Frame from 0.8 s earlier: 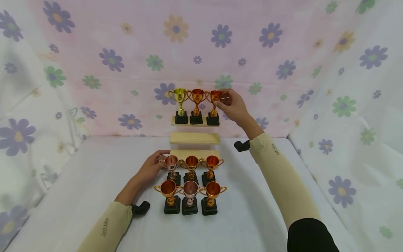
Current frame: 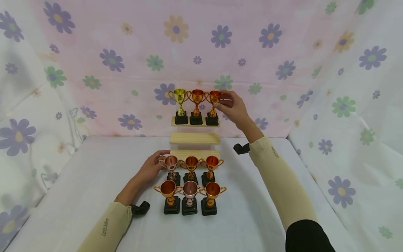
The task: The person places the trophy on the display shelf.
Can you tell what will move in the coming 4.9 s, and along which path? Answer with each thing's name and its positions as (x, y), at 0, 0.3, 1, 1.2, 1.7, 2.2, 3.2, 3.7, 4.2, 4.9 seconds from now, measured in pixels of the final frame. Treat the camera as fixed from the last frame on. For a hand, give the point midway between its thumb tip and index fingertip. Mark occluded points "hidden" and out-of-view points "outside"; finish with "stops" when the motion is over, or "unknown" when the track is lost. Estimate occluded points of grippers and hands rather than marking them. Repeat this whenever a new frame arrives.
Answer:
orange-gold trophy with black base: (210, 172) (210, 172) (210, 172) (210, 172) (210, 172) (210, 171) (211, 169) (212, 167) (214, 165) (215, 156)
right hand: (214, 98) (223, 102) (225, 129) (223, 140) (212, 156) (205, 164) (207, 163) (208, 160) (209, 156) (211, 146)

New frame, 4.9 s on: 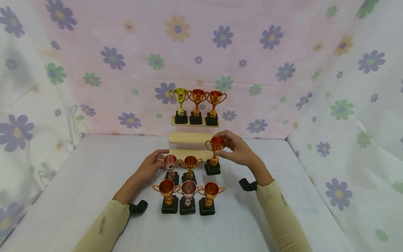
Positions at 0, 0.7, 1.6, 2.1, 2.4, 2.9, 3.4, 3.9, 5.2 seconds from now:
orange-gold trophy with black base: (215, 156) (204, 141) (188, 130) (182, 127) (182, 125) stops
right hand: (210, 146) (199, 130) (183, 119) (177, 117) (176, 116) (175, 115) (174, 115) (181, 115) (211, 153)

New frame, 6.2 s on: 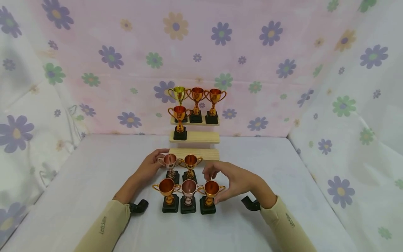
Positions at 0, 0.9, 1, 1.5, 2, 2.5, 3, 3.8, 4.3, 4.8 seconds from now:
orange-gold trophy with black base: (210, 198) (212, 194) (213, 193) (215, 188) (216, 181) (217, 167) (217, 151) (210, 134) (206, 128) (202, 127)
right hand: (205, 188) (208, 188) (208, 187) (210, 181) (211, 173) (215, 159) (214, 142) (209, 124) (204, 117) (200, 117)

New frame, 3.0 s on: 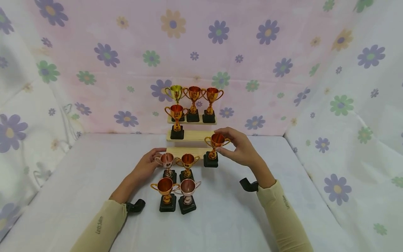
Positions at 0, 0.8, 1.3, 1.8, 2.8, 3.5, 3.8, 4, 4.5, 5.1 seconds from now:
orange-gold trophy with black base: (214, 150) (207, 133) (203, 127) (199, 126) (195, 124) stops
right hand: (211, 142) (207, 123) (201, 116) (197, 116) (192, 112) (192, 112) (196, 113) (199, 116) (205, 127) (193, 148)

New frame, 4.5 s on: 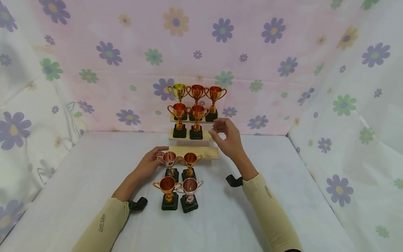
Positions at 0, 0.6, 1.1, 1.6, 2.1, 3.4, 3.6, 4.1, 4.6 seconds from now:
dark gold trophy with black base: (190, 167) (190, 167) (190, 167) (189, 167) (192, 166) (205, 154) (206, 152) (213, 145) (216, 139)
right hand: (207, 127) (195, 148) (187, 159) (184, 161) (187, 157) (200, 144) (203, 141) (210, 135) (214, 128)

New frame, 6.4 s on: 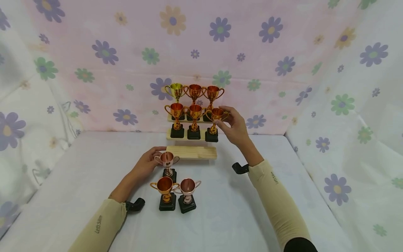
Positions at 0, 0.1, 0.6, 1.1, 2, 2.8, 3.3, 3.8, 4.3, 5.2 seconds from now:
right hand: (213, 114) (213, 114) (211, 114) (211, 113) (219, 118) (204, 144) (186, 182) (181, 192) (181, 192) (184, 184)

